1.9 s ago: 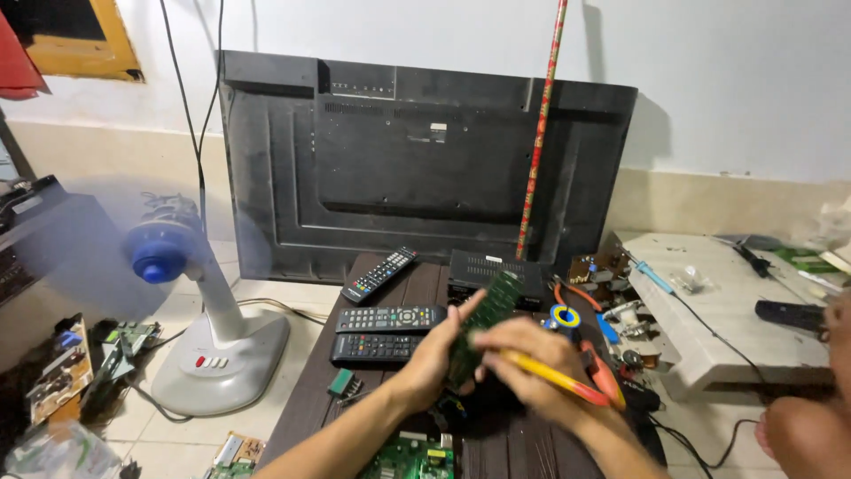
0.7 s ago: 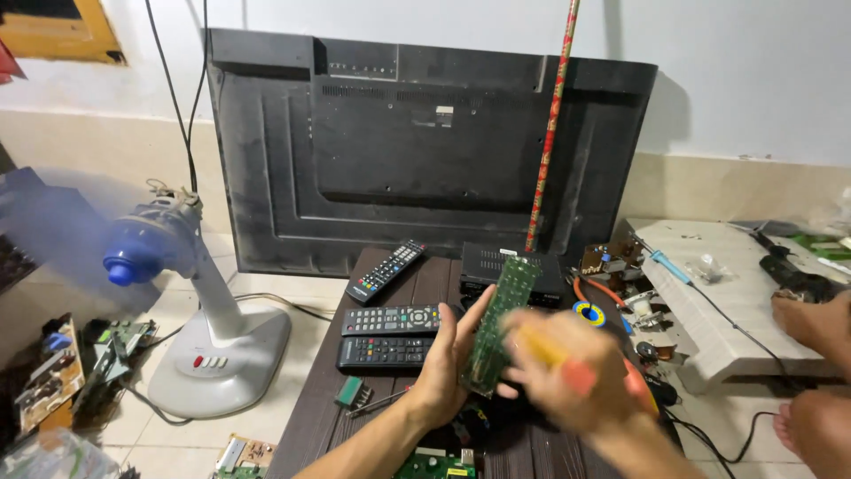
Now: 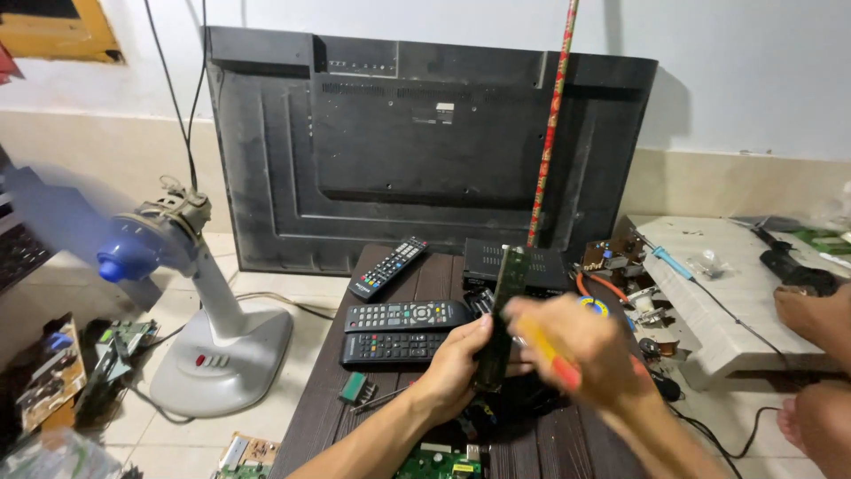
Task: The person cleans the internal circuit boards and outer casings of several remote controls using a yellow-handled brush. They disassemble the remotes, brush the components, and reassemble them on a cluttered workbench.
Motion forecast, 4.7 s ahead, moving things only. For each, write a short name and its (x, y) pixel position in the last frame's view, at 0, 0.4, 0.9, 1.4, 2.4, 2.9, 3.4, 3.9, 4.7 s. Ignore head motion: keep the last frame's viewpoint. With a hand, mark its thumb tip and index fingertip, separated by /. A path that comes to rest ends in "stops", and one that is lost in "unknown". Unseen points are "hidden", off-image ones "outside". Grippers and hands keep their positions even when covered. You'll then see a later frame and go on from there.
yellow-handled brush: (543, 343) (616, 254) (659, 376) (612, 334) (737, 277) (639, 187) (652, 211) (556, 205) (575, 198)
long green and brown remote circuit board: (503, 317) (497, 301) (489, 291) (504, 380) (557, 329) (534, 297) (526, 326) (518, 382) (515, 376)
black remote front casing with keypad: (512, 399) (512, 399) (512, 399) (512, 399) (616, 356) (601, 298) (646, 298) (587, 291) (534, 289)
left hand: (492, 315)/(525, 328) (488, 307)/(511, 295) (494, 336)/(496, 315) (504, 421)/(473, 384) (581, 368)/(575, 355) (571, 328)/(561, 321) (550, 309)/(562, 338) (546, 305)/(560, 292) (522, 289)/(530, 281)
right hand: (519, 343)/(507, 321) (573, 288)/(586, 282) (609, 386)/(623, 369) (583, 335)/(582, 322) (680, 276)/(677, 276) (605, 218)/(591, 218) (650, 257)/(633, 250) (558, 235)/(536, 234) (552, 204)/(547, 211)

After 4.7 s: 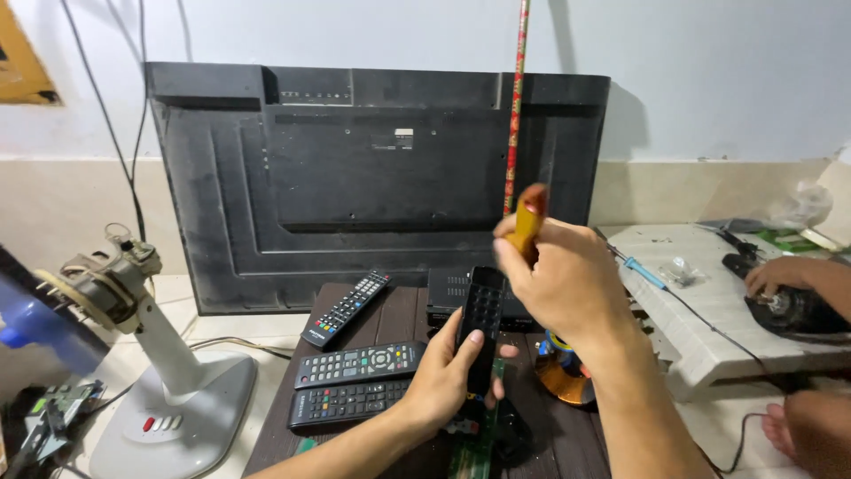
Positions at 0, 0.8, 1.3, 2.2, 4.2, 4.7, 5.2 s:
yellow-handled brush: (527, 229) (484, 288) (448, 342) (502, 376) (508, 411) stops
black remote front casing with keypad: (477, 346) (458, 331) (425, 317) (441, 319) (492, 348) (491, 347) (490, 354)
left hand: (482, 328)/(492, 317) (419, 291)/(478, 303) (401, 286)/(436, 292) (424, 294)/(469, 311) (481, 339)/(472, 339) stops
right hand: (502, 237)/(500, 244) (464, 307)/(445, 303) (439, 358)/(413, 355) (457, 370)/(447, 363) unknown

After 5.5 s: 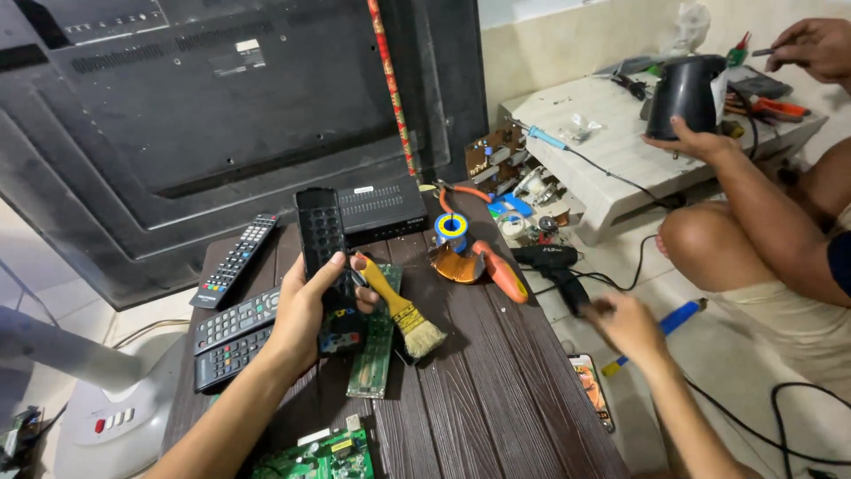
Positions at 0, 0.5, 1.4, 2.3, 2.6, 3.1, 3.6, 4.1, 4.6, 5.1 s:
yellow-handled brush: (396, 306) (396, 306) (396, 306) (369, 282) (368, 295) (351, 335) (361, 266) (374, 275) (376, 283) (372, 285)
black remote front casing with keypad: (327, 270) (330, 271) (333, 265) (333, 262) (326, 260) (333, 262) (350, 270) (349, 275) (343, 273) (317, 263)
left hand: (343, 255)/(343, 260) (343, 255)/(346, 258) (306, 249)/(369, 256) (296, 252)/(356, 260) (290, 250)/(349, 253) (298, 252)/(359, 254) (313, 253)/(376, 258) (318, 262)/(368, 265) (309, 262)/(319, 213) (283, 259)/(292, 206)
right hand: (583, 309)/(592, 315) (582, 381)/(595, 397) (407, 291)/(425, 288) (342, 304)/(333, 300) (342, 312)/(334, 316) (333, 342)/(323, 350) (331, 271)/(319, 267) (348, 271)/(331, 275) (362, 272)/(345, 277) (343, 279)/(331, 275)

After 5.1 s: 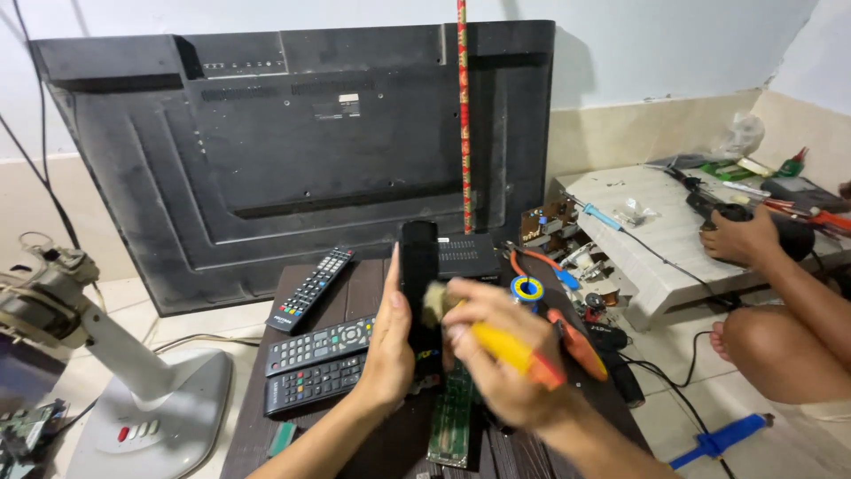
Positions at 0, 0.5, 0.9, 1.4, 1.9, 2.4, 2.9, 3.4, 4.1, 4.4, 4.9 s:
yellow-handled brush: (489, 338) (517, 305) (535, 306) (475, 377) (459, 419) (458, 408) (464, 390) (506, 315) (508, 342) (496, 368) (477, 400)
black remote front casing with keypad: (420, 306) (449, 331) (453, 323) (409, 297) (412, 304) (405, 299) (403, 297) (447, 324) (436, 315) (432, 303) (418, 300)
left hand: (397, 297)/(399, 248) (426, 315)/(431, 259) (425, 313)/(434, 258) (377, 289)/(384, 242) (369, 287)/(401, 248) (366, 280)/(426, 278) (367, 278)/(438, 289) (419, 305)/(469, 288) (416, 304)/(423, 250) (382, 313)/(427, 250) (392, 290)/(401, 246)
right hand: (461, 327)/(449, 321) (481, 292)/(470, 289) (502, 285)/(495, 277) (441, 372)/(430, 370) (436, 404)/(422, 412) (433, 401)/(426, 404) (436, 376)/(423, 375) (476, 303)/(465, 296) (483, 321)/(475, 313) (462, 351)/(456, 347) (441, 381)/(436, 382)

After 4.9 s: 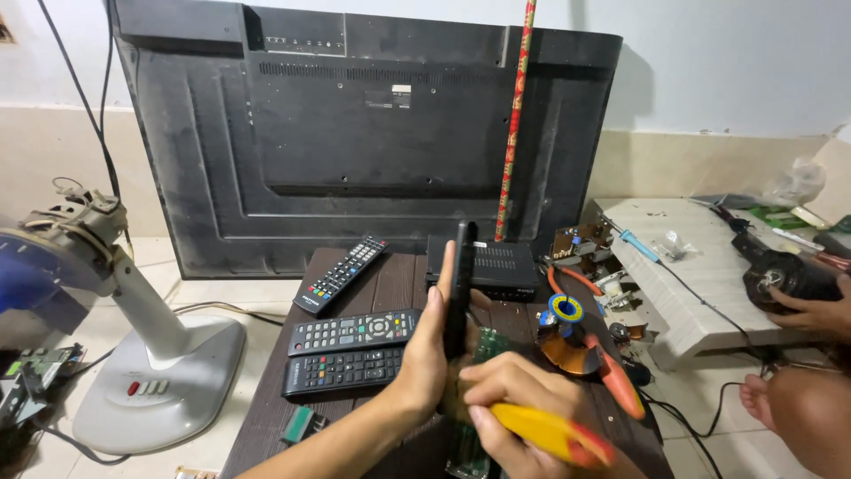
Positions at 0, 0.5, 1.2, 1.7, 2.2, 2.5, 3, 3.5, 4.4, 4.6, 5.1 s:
yellow-handled brush: (525, 422) (525, 402) (582, 352) (528, 302) (524, 292) (530, 301) (521, 427) (568, 285) (583, 449) stops
black remote front casing with keypad: (459, 303) (450, 293) (452, 316) (471, 327) (469, 324) (469, 326) (463, 327) (452, 319) (496, 327) (485, 303) (463, 314)
left hand: (436, 289)/(447, 244) (458, 291)/(426, 256) (488, 315)/(465, 282) (492, 332)/(469, 281) (488, 328)/(471, 269) (445, 298)/(484, 273) (443, 293)/(500, 322) (429, 281)/(483, 291) (527, 349)/(499, 253) (495, 332)/(489, 231) (482, 329)/(470, 267)
right hand: (485, 395)/(477, 393) (488, 378)/(480, 378) (537, 325)/(535, 315) (489, 307)/(472, 290) (493, 303)/(473, 273) (502, 312)/(483, 288) (491, 442)/(467, 423) (548, 275)/(532, 272) (535, 324)/(516, 325) (530, 381)/(484, 357) (528, 405)/(507, 351)

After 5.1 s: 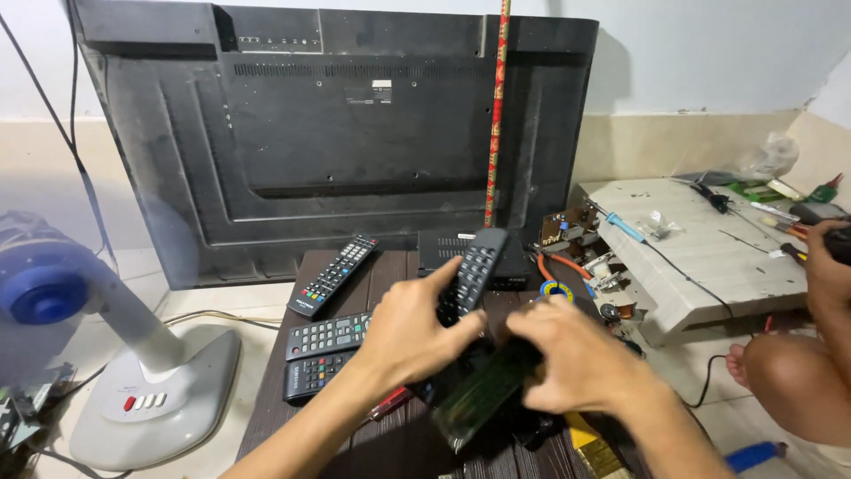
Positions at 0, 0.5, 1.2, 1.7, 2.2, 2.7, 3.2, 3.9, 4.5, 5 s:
long green and brown remote circuit board: (492, 386) (553, 282) (482, 342) (512, 370) (558, 282) (545, 304) (554, 335) (561, 321) (556, 319) (575, 281)
black remote front casing with keypad: (460, 306) (508, 437) (463, 423) stops
black remote back casing: (521, 419) (521, 419) (521, 419) (496, 344) (392, 225) (450, 278) (431, 265) (420, 259) (431, 289) (445, 279)
left hand: (479, 319)/(463, 259) (457, 450)/(521, 414) (446, 282)/(448, 285) (483, 321)/(502, 310) (419, 263)/(429, 234) (416, 259)/(480, 251) (475, 292)/(463, 253) (467, 289)/(451, 256) (470, 288)/(456, 274) (411, 261)/(489, 270)
right hand: (528, 389)/(505, 339) (572, 331)/(584, 311) (478, 373)/(516, 354) (496, 345)/(498, 355) (567, 309)/(520, 297) (552, 330)/(536, 264) (573, 342)/(529, 301) (573, 317)/(543, 275) (517, 339)/(525, 276) (555, 315)/(550, 273)

